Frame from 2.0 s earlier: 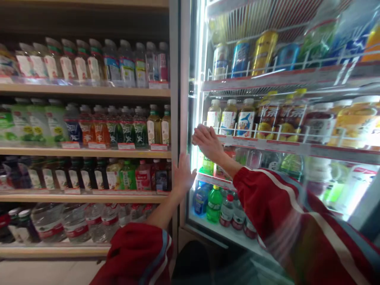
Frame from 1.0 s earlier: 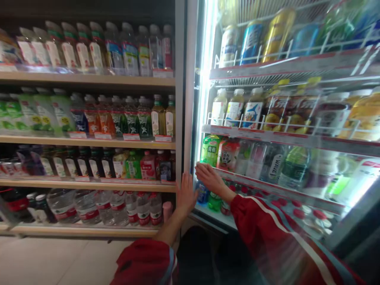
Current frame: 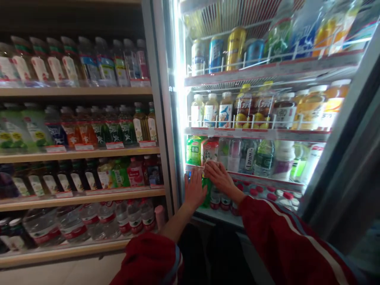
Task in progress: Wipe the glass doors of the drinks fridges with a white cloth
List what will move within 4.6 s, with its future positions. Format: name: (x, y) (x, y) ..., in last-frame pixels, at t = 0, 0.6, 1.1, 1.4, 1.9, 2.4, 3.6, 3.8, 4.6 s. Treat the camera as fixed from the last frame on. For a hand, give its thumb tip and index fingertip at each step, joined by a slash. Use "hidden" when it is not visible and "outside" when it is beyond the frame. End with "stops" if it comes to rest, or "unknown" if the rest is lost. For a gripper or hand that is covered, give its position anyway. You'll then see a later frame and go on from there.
white cloth: (210, 169) (226, 158) (240, 156) (243, 164) (256, 167) (275, 171) (304, 115) (310, 104) (254, 112)
left hand: (204, 185)/(201, 170) (217, 179)/(214, 163) (225, 176)/(223, 160) (231, 176)/(229, 159) (245, 178)/(245, 161) (263, 185)/(264, 168) (251, 148)/(253, 134) (250, 148)/(253, 133) (253, 124)/(261, 113)
right hand: (210, 176)/(203, 170) (226, 169)/(219, 160) (238, 165)/(232, 156) (241, 173)/(234, 163) (254, 174)/(247, 165) (272, 180)/(266, 169) unknown

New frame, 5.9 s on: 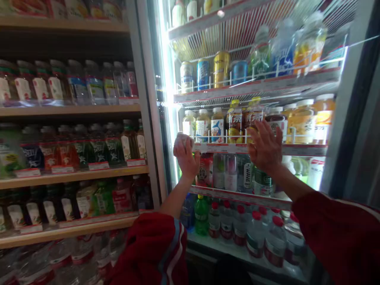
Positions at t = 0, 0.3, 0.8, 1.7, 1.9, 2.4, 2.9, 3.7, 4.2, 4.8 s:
white cloth: (183, 142) (194, 147) (187, 146) (205, 151) (196, 150) (196, 154) (204, 162) (192, 159) (204, 153) (213, 147)
left hand: (198, 151)/(189, 138) (207, 157)/(200, 141) (204, 156)/(193, 141) (223, 164)/(215, 147) (210, 161)/(201, 146) (210, 165)/(203, 151) (212, 175)/(209, 160) (205, 169)/(199, 154) (211, 162)/(210, 150) (209, 165)/(205, 148)
right hand: (247, 144)/(245, 129) (249, 145)/(247, 130) (250, 144)/(248, 132) (219, 158)/(214, 145) (220, 160)/(216, 147) (223, 161)/(217, 150) (223, 161)/(218, 150) (224, 160)/(219, 149) (222, 160)/(218, 151) (205, 162)/(204, 148)

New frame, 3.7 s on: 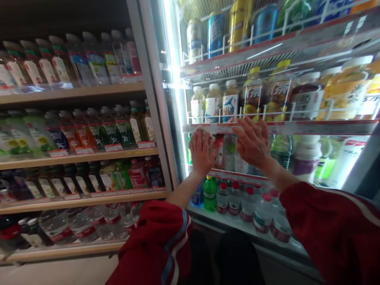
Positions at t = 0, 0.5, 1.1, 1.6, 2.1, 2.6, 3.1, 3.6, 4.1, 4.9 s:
white cloth: (201, 139) (214, 133) (224, 125) (233, 113) (221, 140) (234, 139) (246, 141) (276, 135) (304, 133) (328, 132)
left hand: (214, 150)/(208, 134) (221, 143)/(221, 130) (218, 146)/(215, 128) (205, 170)/(209, 154) (212, 165)/(210, 147) unknown
right hand: (236, 141)/(230, 128) (234, 140)/(229, 130) (215, 142)/(214, 128) (229, 126)/(228, 115) (220, 151)/(216, 144) (236, 147)/(227, 142) (245, 150)/(240, 142) (271, 146)/(267, 141) (295, 143)/(289, 129) (320, 137)/(323, 119)

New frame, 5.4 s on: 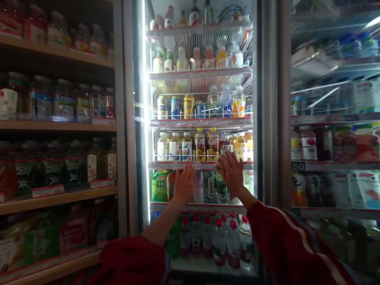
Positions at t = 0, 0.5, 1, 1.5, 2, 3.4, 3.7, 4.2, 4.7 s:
white cloth: (224, 164) (210, 167) (194, 170) (180, 176) (170, 179) (161, 192) (171, 184) (179, 184) (182, 191)
left hand: (193, 184)/(194, 169) (192, 183)/(191, 169) (185, 183)/(181, 169) (175, 189)/(169, 174) (165, 192)/(160, 179) (156, 205)/(150, 191) (164, 202)/(158, 188) (171, 203)/(165, 188) (176, 205)/(170, 189)
right hand: (221, 168)/(220, 158) (209, 172)/(206, 162) (195, 176)/(190, 167) (181, 182)/(175, 174) (170, 185)/(162, 179) (163, 197)/(154, 192) (172, 189)/(165, 181) (179, 191)/(173, 184) (182, 198)/(175, 191)

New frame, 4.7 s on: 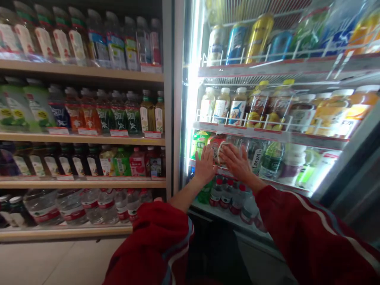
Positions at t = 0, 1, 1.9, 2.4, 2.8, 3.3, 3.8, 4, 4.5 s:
white cloth: (225, 153) (255, 160) (293, 164) (324, 161) (317, 115) (289, 111) (263, 121) (230, 106) (234, 111)
left hand: (216, 164)/(212, 149) (244, 165)/(247, 148) (269, 171)/(277, 153) (275, 167)/(284, 151) (277, 140)/(289, 123) (288, 126)/(299, 116) (263, 137)/(276, 126) (230, 118)/(237, 105) (242, 125)/(246, 110)
right hand: (224, 160)/(218, 152) (253, 165)/(247, 157) (289, 168)/(285, 156) (318, 164)/(323, 150) (310, 123)/(327, 103) (312, 119)/(342, 96) (277, 128)/(282, 113) stops

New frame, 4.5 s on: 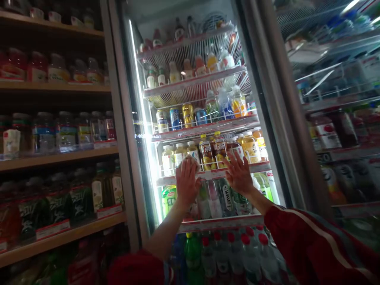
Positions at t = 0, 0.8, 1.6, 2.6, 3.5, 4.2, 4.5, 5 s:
white cloth: (189, 166) (182, 172) (167, 156) (207, 156) (225, 150) (239, 152) (221, 159) (229, 167)
left hand: (200, 176)/(197, 163) (190, 180)/(192, 169) (181, 159)/(172, 149) (215, 166)/(209, 148) (202, 177)/(192, 160) (202, 176)/(192, 160) (201, 176)/(193, 161) (204, 184)/(198, 169)
right hand: (225, 171)/(222, 160) (226, 171)/(222, 159) (226, 170)/(222, 160) (219, 169)/(214, 157) (225, 160)/(218, 152) (235, 161)/(232, 152) (220, 170)/(215, 160) (227, 178)/(224, 166)

